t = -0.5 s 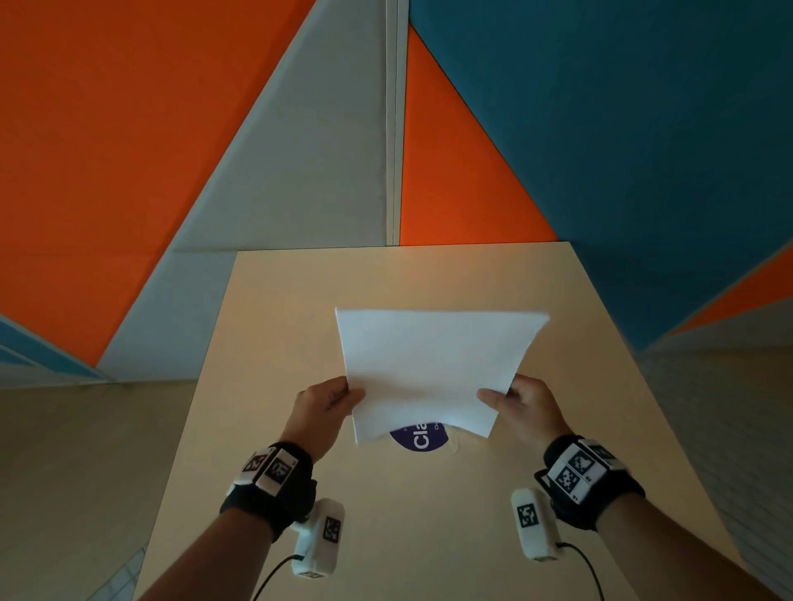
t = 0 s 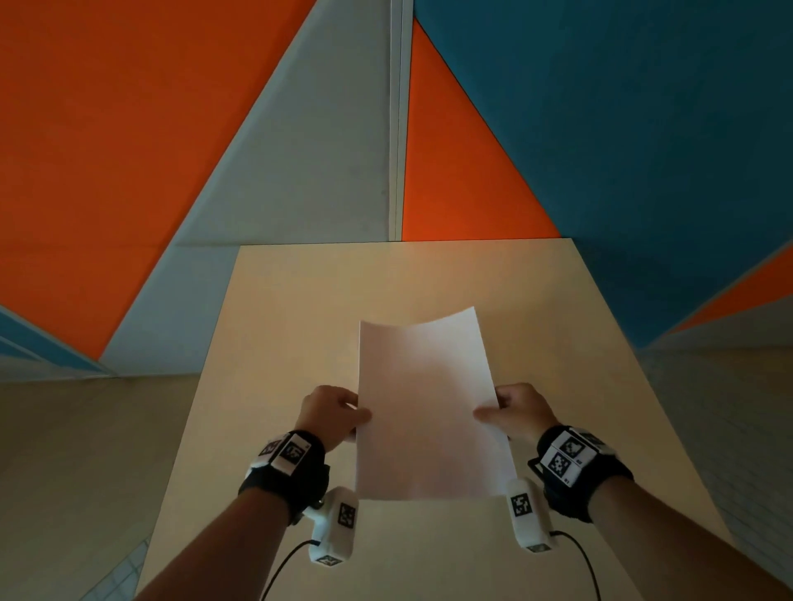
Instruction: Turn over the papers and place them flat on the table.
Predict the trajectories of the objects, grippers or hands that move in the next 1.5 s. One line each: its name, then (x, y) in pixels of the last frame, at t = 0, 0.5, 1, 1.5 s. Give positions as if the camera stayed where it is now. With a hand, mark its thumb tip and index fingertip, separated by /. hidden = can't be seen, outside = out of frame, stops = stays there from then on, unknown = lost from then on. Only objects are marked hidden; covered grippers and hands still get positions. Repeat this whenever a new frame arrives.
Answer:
left hand: (366, 414)/(367, 412) (371, 429)/(367, 428) (369, 430)/(365, 431) (372, 429)/(357, 433)
right hand: (476, 413)/(496, 419) (472, 425)/(481, 430) (471, 428)/(490, 428) (469, 428)/(495, 407)

